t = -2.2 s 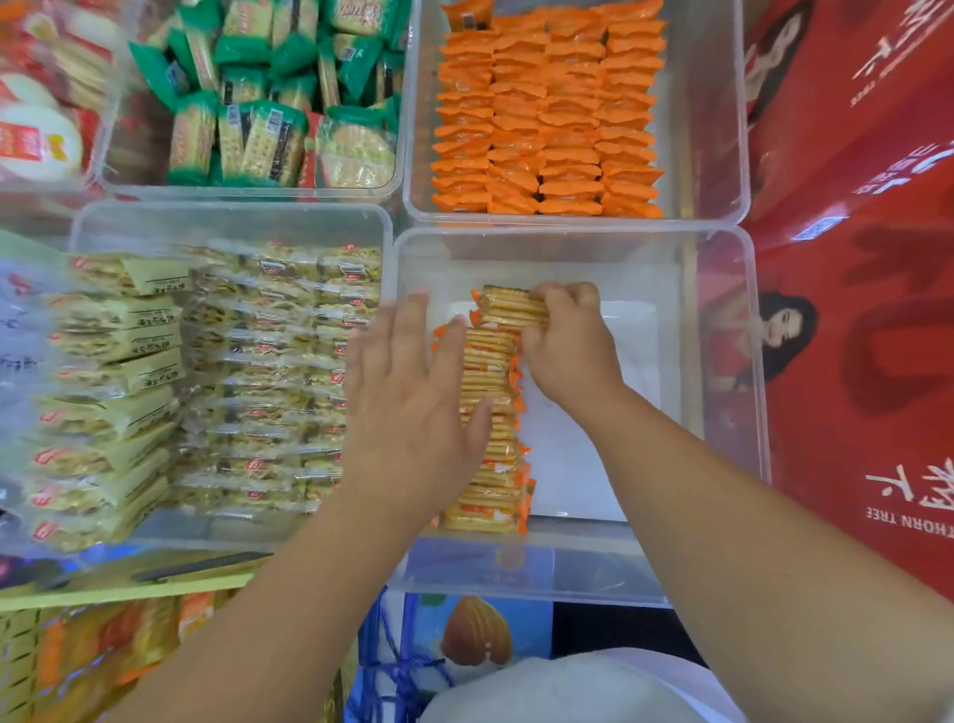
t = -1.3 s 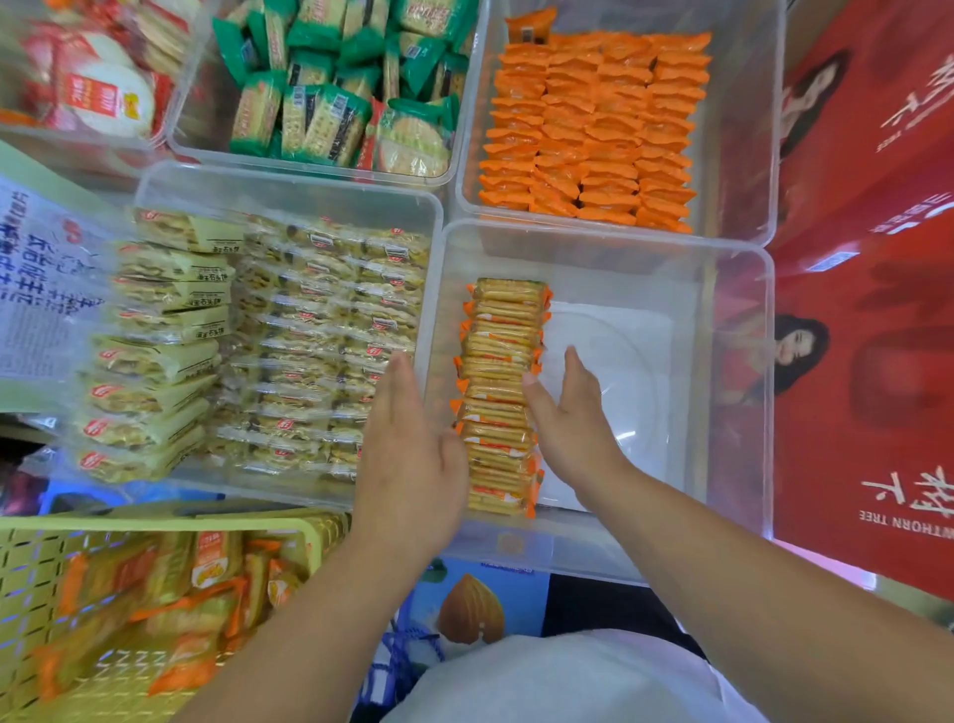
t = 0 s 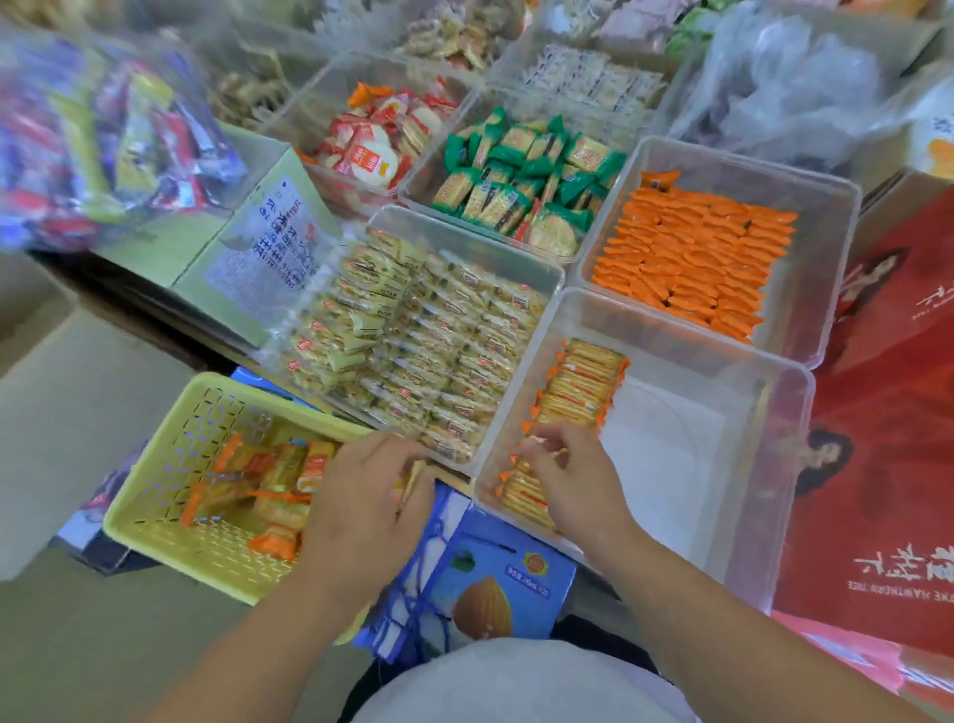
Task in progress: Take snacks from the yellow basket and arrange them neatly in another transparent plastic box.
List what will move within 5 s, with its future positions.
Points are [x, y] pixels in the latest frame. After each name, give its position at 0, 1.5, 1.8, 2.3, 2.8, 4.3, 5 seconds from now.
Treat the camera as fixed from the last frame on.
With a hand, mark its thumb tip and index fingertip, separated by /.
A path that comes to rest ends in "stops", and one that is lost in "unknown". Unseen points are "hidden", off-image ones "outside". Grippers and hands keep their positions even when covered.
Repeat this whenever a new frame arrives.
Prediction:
handful of orange-edged cracker packets: hidden [248, 460] [204, 471] [90, 547] [109, 517] [506, 470] [600, 452]
few orange-edged cracker packets: hidden [348, 506] [323, 534] [319, 535] [252, 549] [616, 521] [608, 534]
left hand: [425, 466]/[425, 453] [319, 488]/[315, 462] [247, 481]/[237, 451] outside/[102, 508] [91, 506]/[120, 483] [527, 466]/[524, 454] [626, 472]/[621, 401]
right hand: [526, 435]/[528, 428] [368, 515]/[377, 527] [335, 514]/[361, 513] [316, 569]/[346, 524] [260, 562]/[264, 517] [629, 513]/[620, 495] [629, 529]/[621, 514]

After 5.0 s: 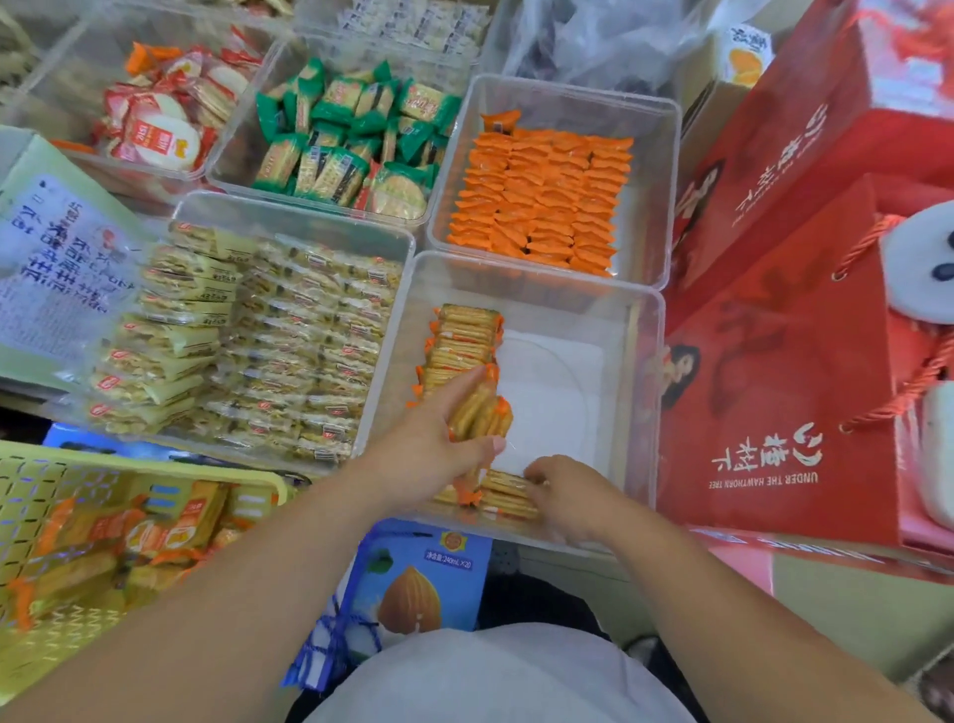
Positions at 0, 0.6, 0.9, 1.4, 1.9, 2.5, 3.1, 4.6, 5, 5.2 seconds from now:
handful of orange-edged cracker packets: [479, 419] [528, 458] [526, 457] [529, 457] [509, 453] [520, 449] stops
bunch of orange-edged cracker packets: hidden hidden hidden hidden hidden hidden [103, 545] outside outside outside
left hand: [502, 435]/[488, 362] [506, 449]/[526, 439] [522, 438]/[533, 427] [492, 439]/[519, 438] [474, 432]/[485, 415] [152, 533]/[115, 506] [63, 576]/[94, 531] outside outside outside
right hand: [530, 482]/[523, 469] [555, 471]/[554, 477] [549, 448]/[546, 424] [541, 462]/[548, 433] [505, 500]/[533, 430] [305, 472]/[307, 423] [217, 565]/[226, 552] [182, 590]/[168, 548] [184, 628]/[205, 569] [198, 614]/[237, 563]

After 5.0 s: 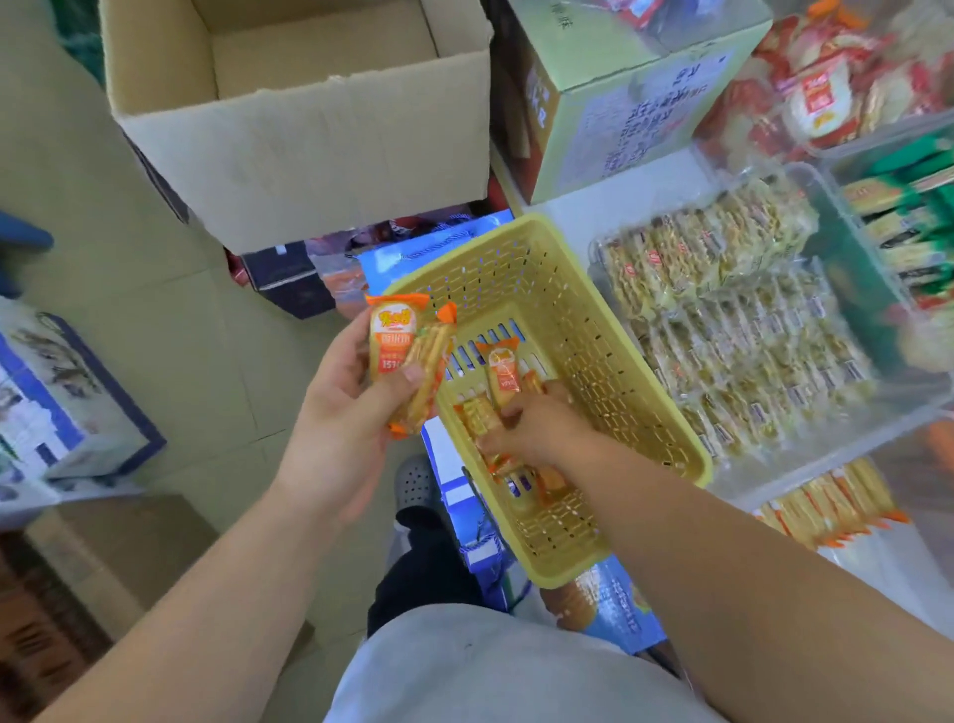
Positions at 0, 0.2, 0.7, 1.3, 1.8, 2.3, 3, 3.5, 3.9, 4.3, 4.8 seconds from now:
bunch of orange-edged cracker packets: [407, 355] [408, 353] [442, 345] [823, 474] [848, 601] [857, 601] [884, 601] [912, 606] [828, 576] [830, 575] [817, 563]
left hand: [419, 375]/[406, 310] [412, 368]/[408, 311] [438, 348]/[448, 300] [824, 452]/[839, 419] [910, 614]/[918, 577] [922, 578]/[858, 540] outside/[930, 580] [871, 600]/[858, 498] [782, 598]/[805, 482] [772, 598]/[786, 462] [769, 597]/[786, 464]
right hand: [476, 443]/[499, 412] [480, 440]/[509, 428] [521, 432]/[561, 426] [870, 559]/[881, 596] [853, 650]/[857, 637] outside [923, 627]/[929, 556] [858, 605]/outside [799, 584]/[868, 556] [813, 587]/[875, 567] [812, 556]/[858, 552]

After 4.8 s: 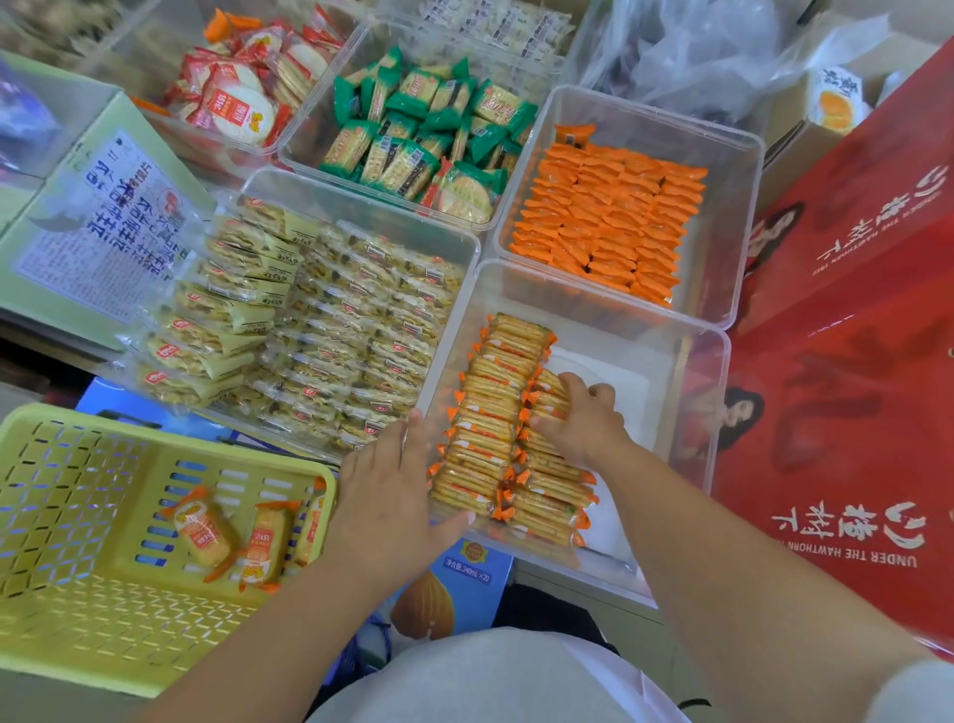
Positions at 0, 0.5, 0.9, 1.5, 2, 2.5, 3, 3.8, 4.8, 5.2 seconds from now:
bunch of orange-edged cracker packets: [549, 408] [565, 411] [570, 407] [566, 401] [565, 410] [554, 409] [555, 407] [550, 409] [576, 395] [576, 395]
three orange-edged cracker packets: [253, 537] [253, 537] [253, 537] [253, 537] [253, 537] [253, 537] [253, 537] [253, 537] [279, 544] [303, 538]
left hand: [475, 500]/[409, 399] [475, 502]/[406, 400] [474, 503]/[402, 400] [473, 500]/[403, 399] [474, 501]/[403, 400] [475, 499]/[402, 399] [476, 501]/[403, 399] [474, 500]/[414, 401] [305, 518]/[258, 493] [309, 561]/[288, 520]
right hand: [531, 413]/[563, 375] [563, 407]/[619, 376] [569, 444]/[595, 463] [587, 384]/[598, 361] [591, 415]/[592, 387] [566, 421]/[597, 372] [549, 425]/[598, 392] [550, 408]/[561, 379] [309, 507]/[281, 483] [317, 509]/[288, 482]

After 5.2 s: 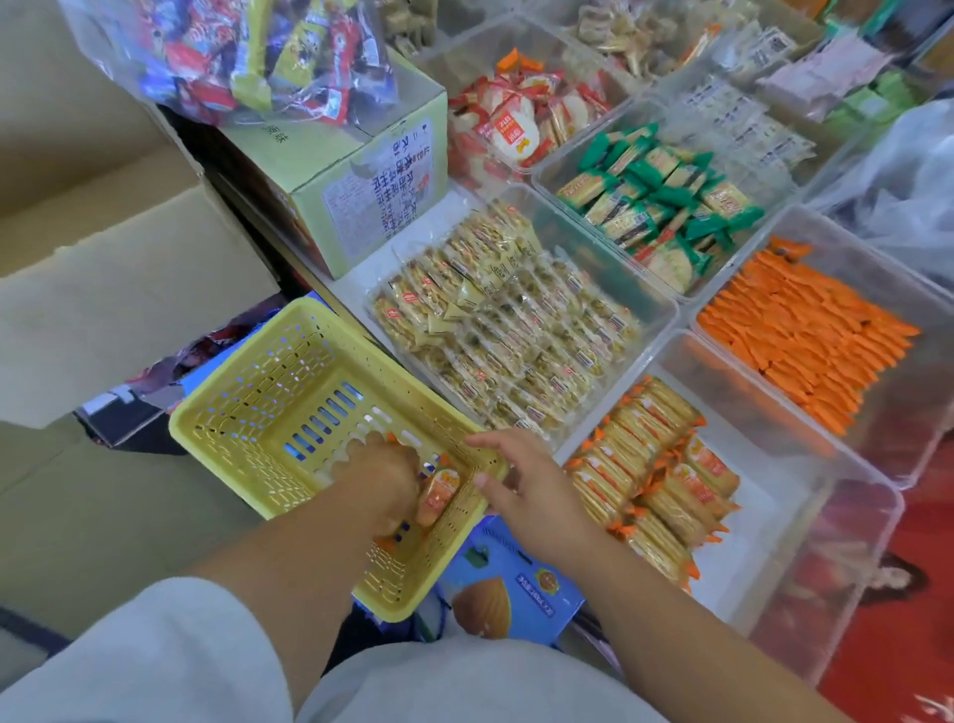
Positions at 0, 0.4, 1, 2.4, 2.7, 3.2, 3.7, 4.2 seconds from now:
bunch of orange-edged cracker packets: [698, 484] [698, 484] [698, 484] [698, 484] [698, 484] [693, 507] stops
three orange-edged cracker packets: [414, 493] [407, 495] [432, 486] [626, 443] [739, 470] [797, 522] [799, 491] [754, 479]
left hand: [417, 515]/[406, 472] [397, 492]/[408, 467] [449, 502]/[413, 442] [619, 405]/[615, 403] [726, 406]/[783, 444] [720, 493]/[727, 449] [690, 476]/[699, 471] [679, 467]/[708, 484]
right hand: [475, 474]/[463, 441] [473, 472]/[463, 439] [476, 472]/[465, 439] [636, 440]/[628, 413] [713, 477]/[728, 448] [789, 512]/[799, 508] [768, 486]/[816, 488] [743, 499]/[781, 470]

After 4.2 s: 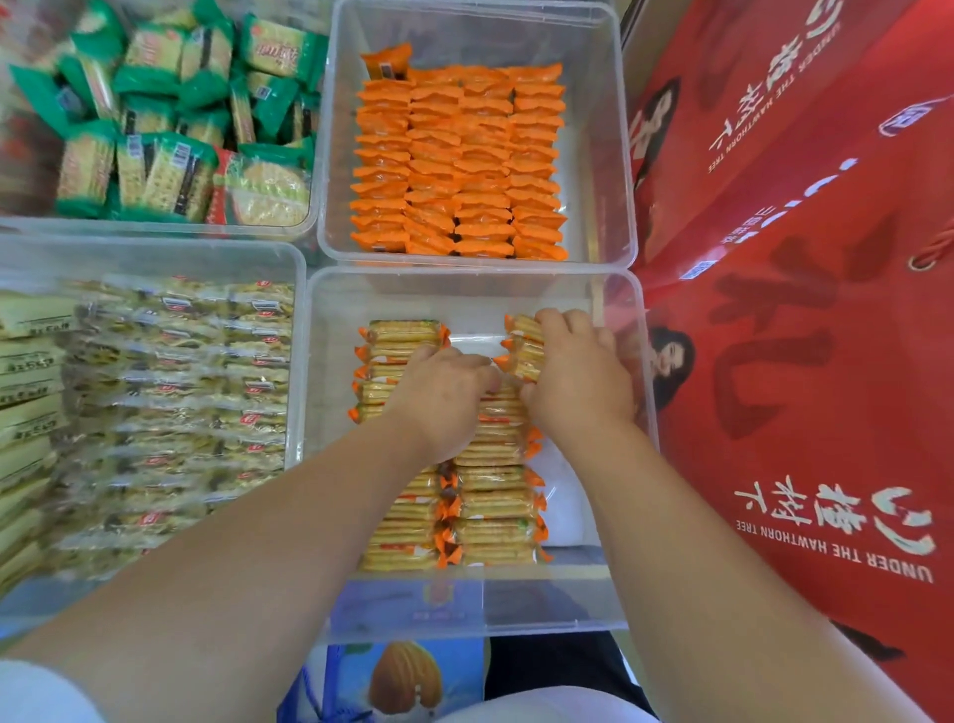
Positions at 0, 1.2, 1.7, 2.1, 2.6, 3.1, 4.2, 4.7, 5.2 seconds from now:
bunch of orange-edged cracker packets: [496, 422] [475, 428] stops
three orange-edged cracker packets: [526, 347] [491, 345] [486, 344] [479, 347] [470, 345] [476, 351] stops
left hand: [459, 394]/[499, 382] [490, 438]/[475, 361] [453, 439]/[443, 365] [390, 505]/[333, 414] [390, 502]/[331, 414] [392, 495]/[303, 405] [383, 495]/[302, 405] [389, 499]/[302, 405] [390, 498]/[302, 403]
right hand: [530, 377]/[541, 319] [502, 341]/[540, 315] [477, 356]/[489, 319] [451, 377]/[473, 331] [450, 374]/[473, 322] [465, 429]/[497, 417] [481, 348]/[490, 332] [453, 388]/[542, 362] [461, 462]/[489, 465]

